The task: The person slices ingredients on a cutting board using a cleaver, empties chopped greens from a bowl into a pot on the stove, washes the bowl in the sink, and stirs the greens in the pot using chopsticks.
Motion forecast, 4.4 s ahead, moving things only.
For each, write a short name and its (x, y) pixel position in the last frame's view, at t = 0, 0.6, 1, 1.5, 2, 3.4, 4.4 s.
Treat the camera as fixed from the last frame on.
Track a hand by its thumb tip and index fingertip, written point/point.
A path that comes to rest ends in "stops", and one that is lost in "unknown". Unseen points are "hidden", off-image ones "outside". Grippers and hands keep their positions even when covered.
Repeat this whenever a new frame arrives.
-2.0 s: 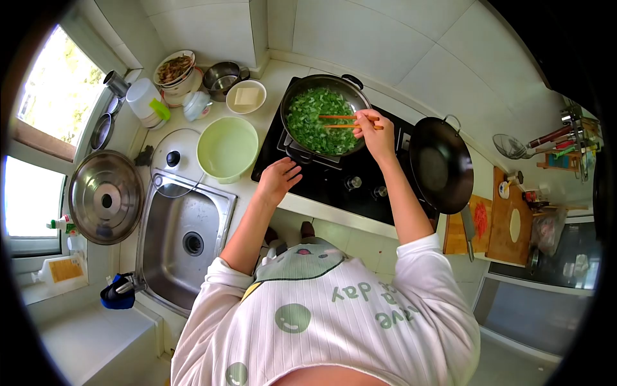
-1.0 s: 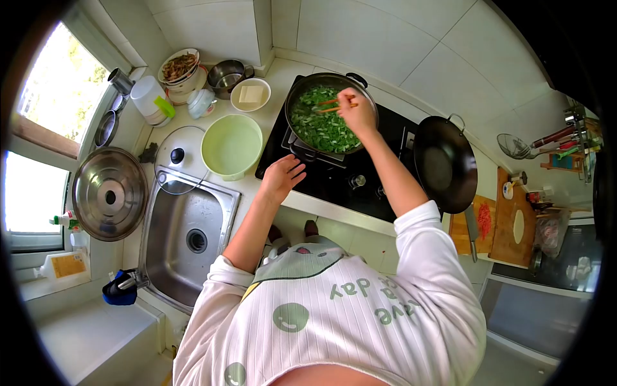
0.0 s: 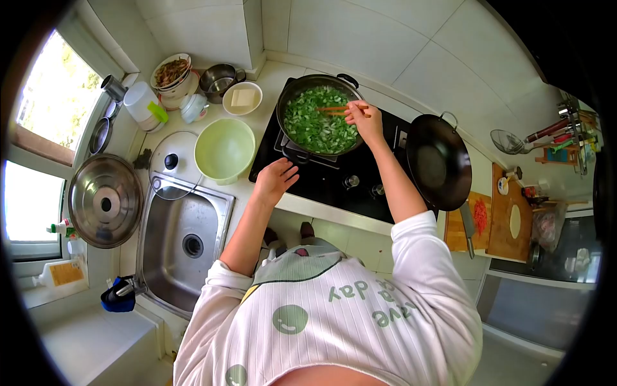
pair of wooden chopsticks: (343, 111) (373, 124) (377, 124) (347, 125) (380, 110) (350, 111) (354, 120)
right hand: (354, 103)/(351, 106) (379, 114)/(378, 117) (385, 110)/(383, 115) (354, 116)/(352, 119) (388, 93)/(385, 99) (362, 102)/(358, 104) (373, 109)/(367, 112)

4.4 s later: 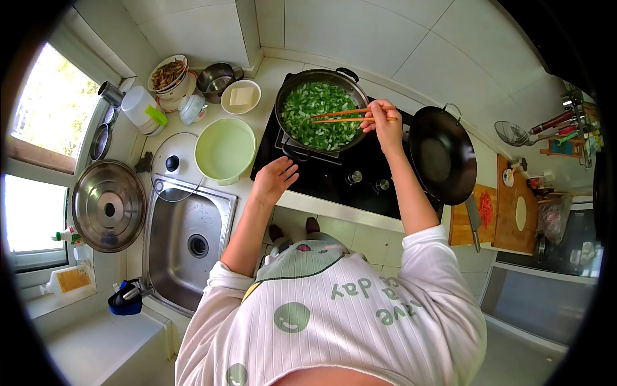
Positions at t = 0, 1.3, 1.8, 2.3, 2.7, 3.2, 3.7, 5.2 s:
pair of wooden chopsticks: (354, 116) (361, 119) (369, 125) (369, 133) (367, 134) (365, 133) (364, 132) (367, 117)
right hand: (373, 104)/(367, 107) (382, 111)/(377, 114) (392, 119)/(386, 121) (393, 125)/(387, 128) (390, 125)/(384, 129) (387, 124)/(381, 128) (388, 124)/(382, 128) (380, 114)/(373, 114)

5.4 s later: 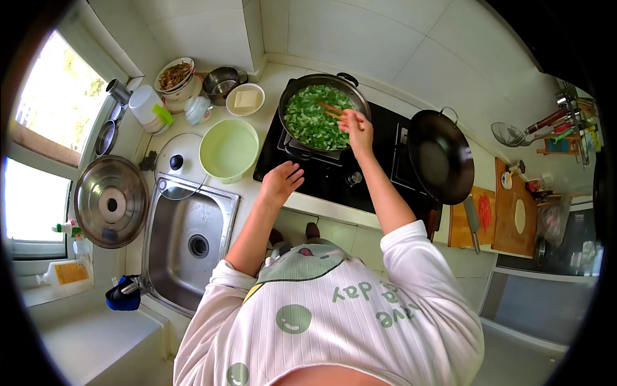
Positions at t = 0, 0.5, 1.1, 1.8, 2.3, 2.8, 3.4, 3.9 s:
pair of wooden chopsticks: (339, 114) (338, 113) (333, 121) (356, 97) (354, 118) (355, 117) (356, 121) (377, 132)
right hand: (354, 113)/(350, 112) (349, 105)/(346, 107) (343, 111)/(338, 113) (360, 94)/(358, 93) (368, 109)/(363, 110) (362, 105)/(358, 110) (364, 112)/(361, 115) (385, 131)/(382, 130)

